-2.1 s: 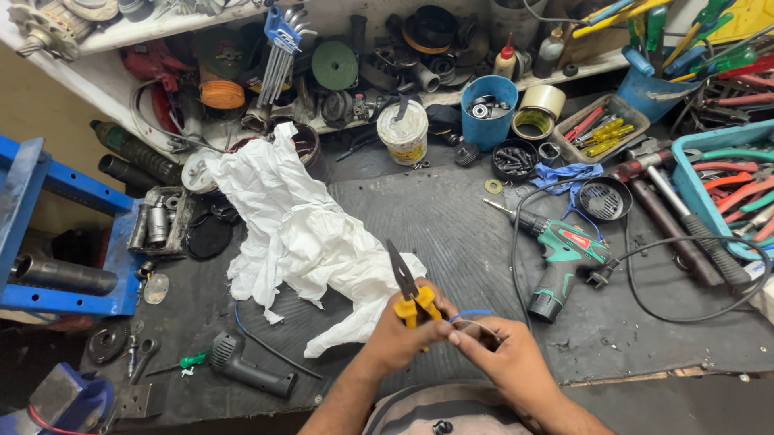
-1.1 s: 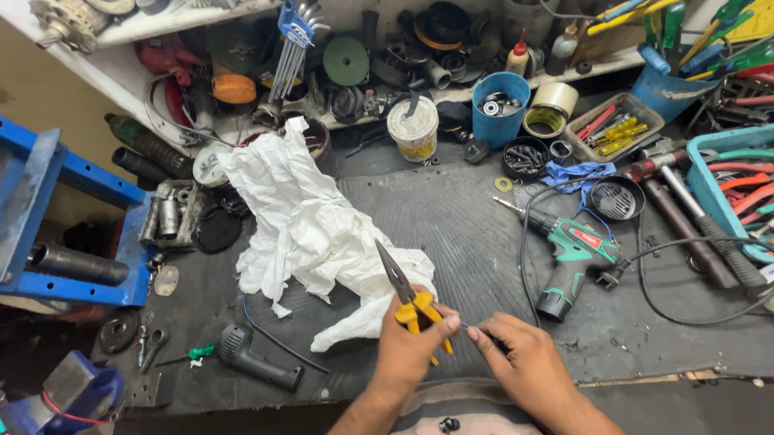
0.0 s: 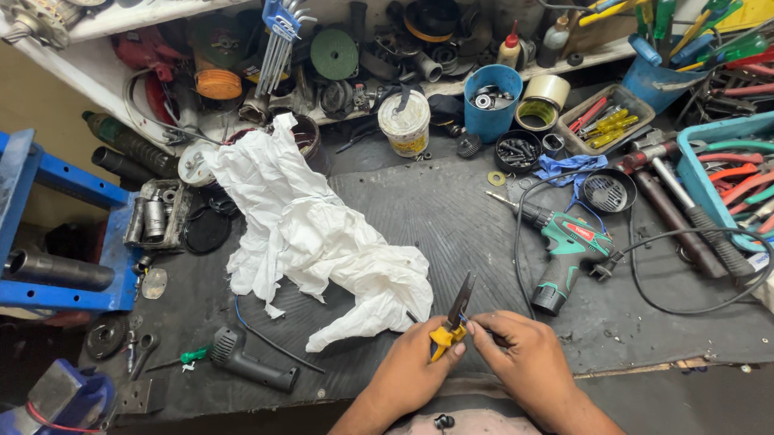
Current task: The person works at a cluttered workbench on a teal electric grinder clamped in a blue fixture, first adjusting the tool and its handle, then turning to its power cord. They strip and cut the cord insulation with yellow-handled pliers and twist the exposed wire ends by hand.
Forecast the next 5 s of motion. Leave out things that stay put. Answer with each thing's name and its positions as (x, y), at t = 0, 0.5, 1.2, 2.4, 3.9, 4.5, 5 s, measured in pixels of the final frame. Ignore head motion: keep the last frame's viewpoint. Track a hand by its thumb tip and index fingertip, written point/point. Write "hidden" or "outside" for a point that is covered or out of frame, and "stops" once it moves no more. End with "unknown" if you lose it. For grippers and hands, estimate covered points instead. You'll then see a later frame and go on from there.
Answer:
yellow-handled long-nose pliers: (450, 331) (447, 330) (432, 324) (448, 335) (454, 322) (451, 323) (431, 312)
black power cord with blue and brown wires: (479, 326) (477, 324) (492, 327) (496, 318) (499, 349) (483, 338) (491, 344)
left hand: (462, 349)/(454, 328) (460, 347)/(441, 331) (449, 334)/(456, 312) (489, 357)/(481, 335) (446, 323)/(453, 283) (455, 342)/(454, 326) (458, 321)/(451, 314)
right hand: (474, 330)/(474, 321) (474, 332)/(476, 323) (486, 330)/(484, 327) (492, 326)/(490, 315) (480, 344)/(477, 328) (445, 348)/(478, 323) (453, 328)/(495, 343)

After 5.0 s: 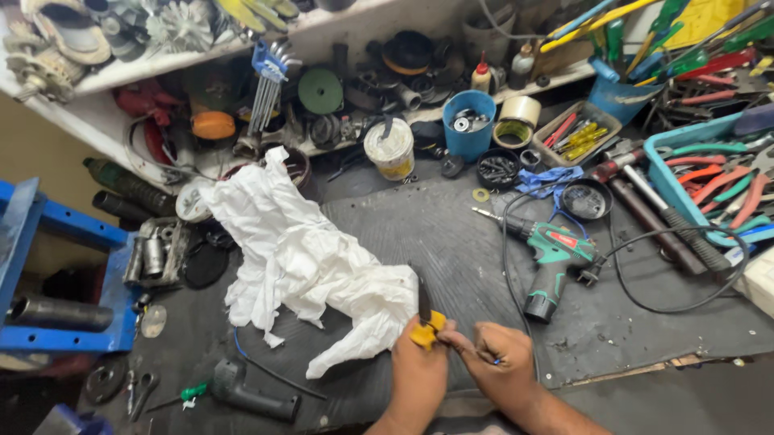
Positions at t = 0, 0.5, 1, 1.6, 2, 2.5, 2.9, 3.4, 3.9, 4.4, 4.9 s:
yellow-handled long-nose pliers: (426, 326) (439, 328) (449, 336) (451, 339) (449, 341) (447, 332) (441, 323) (424, 310) stops
black power cord with blue and brown wires: (486, 354) (502, 353) (485, 343) (487, 347) (488, 348) (478, 342) (486, 333) (488, 352) (467, 366) (416, 405) (372, 415)
left hand: (453, 333)/(445, 327) (438, 333)/(428, 285) (437, 342)/(437, 302) (442, 342)/(440, 312) (444, 339)/(439, 320) (453, 341)/(443, 328) (453, 334)/(431, 314) (429, 349)/(437, 336) (439, 362)/(433, 354) (394, 384)/(395, 414) (356, 426)/(356, 421)
right hand: (449, 341)/(490, 353) (500, 345)/(491, 345) (478, 352)/(480, 353) (483, 356)/(481, 355) (476, 350)/(471, 350) (446, 354)/(461, 331) (464, 341)/(484, 341) (489, 348)/(484, 358) (462, 374)/(463, 372) (418, 412)/(422, 396) (381, 426)/(380, 411)

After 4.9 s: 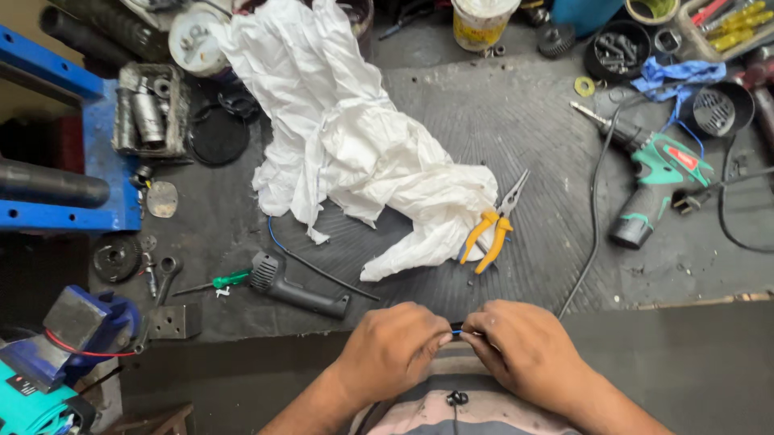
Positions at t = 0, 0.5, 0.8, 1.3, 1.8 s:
black power cord with blue and brown wires: (460, 330) (459, 352) (466, 363) (495, 369) (531, 352)
left hand: (442, 340)/(439, 334) (438, 363)/(435, 347) (449, 365)/(445, 359) (466, 371)/(465, 359) (505, 336)/(497, 345)
right hand: (468, 341)/(472, 329) (472, 358)/(478, 349) (473, 370)/(481, 361) (492, 368)/(505, 363) (532, 355)/(547, 348)

